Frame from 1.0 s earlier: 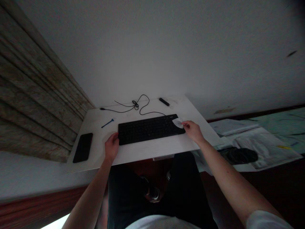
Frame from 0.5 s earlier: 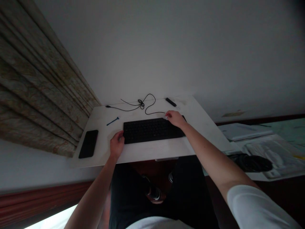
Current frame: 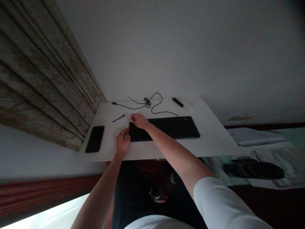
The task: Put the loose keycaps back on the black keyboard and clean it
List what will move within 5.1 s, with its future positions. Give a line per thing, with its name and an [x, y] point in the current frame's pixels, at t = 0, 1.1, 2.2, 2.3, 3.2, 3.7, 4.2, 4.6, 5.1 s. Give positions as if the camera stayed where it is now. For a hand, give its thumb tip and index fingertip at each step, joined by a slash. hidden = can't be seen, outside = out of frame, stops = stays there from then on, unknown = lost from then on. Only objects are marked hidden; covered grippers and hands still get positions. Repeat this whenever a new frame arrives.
small white cleaning wipe: [132, 120] [173, 126] [173, 152] [171, 153] [126, 119] [112, 108] stops
left hand: [128, 136]/[130, 129] [129, 133]/[130, 130] [176, 160]/[178, 151] [172, 160]/[176, 153] unknown
right hand: [134, 120]/[131, 120] [182, 131]/[173, 127] [181, 160]/[181, 157] [180, 162]/[179, 159] [197, 123]/[195, 125] [196, 123]/[195, 125] [195, 124]/[196, 123] [201, 124]/[200, 126] [178, 112]/[180, 108]

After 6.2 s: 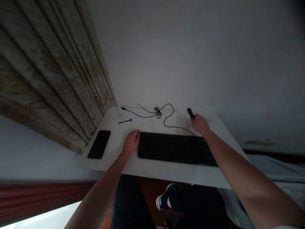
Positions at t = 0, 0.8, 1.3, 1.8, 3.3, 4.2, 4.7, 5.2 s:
slim black prying tool: [191, 114] [151, 123] [149, 124] [147, 124] [151, 124] [149, 126] [146, 126] [144, 125]
left hand: [139, 136]/[142, 132] [139, 137]/[141, 132] [141, 135]/[142, 132] [142, 135]/[143, 133] [142, 135]/[144, 134] [139, 136]/[136, 125] [143, 136]/[144, 135] [142, 135]/[143, 136]
right hand: [190, 119]/[192, 119] [144, 129]/[144, 128] [144, 132]/[143, 130] [144, 134]/[143, 131] [142, 131]/[143, 128] [143, 133]/[142, 130] stops

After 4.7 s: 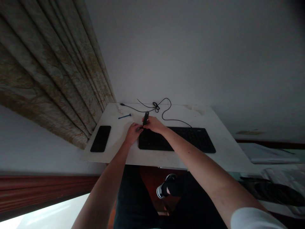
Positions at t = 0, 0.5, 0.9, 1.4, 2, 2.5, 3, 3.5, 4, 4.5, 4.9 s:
slim black prying tool: [145, 119] [143, 119] [144, 118] [138, 109] [228, 125] [229, 129] [230, 132] [216, 123] [154, 116] stops
left hand: [142, 129]/[143, 128] [142, 128]/[142, 129] [143, 129]/[142, 130] [142, 128]/[143, 128] [139, 125]/[140, 125] [140, 122]/[141, 121] [141, 126]/[142, 124] [144, 130]/[146, 128] [146, 130]/[145, 122] [144, 131]/[143, 122] [146, 129]/[146, 128]
right hand: [144, 128]/[142, 124] [142, 127]/[140, 124] [142, 126]/[140, 123] [139, 119]/[136, 116] [209, 125]/[214, 125] unknown

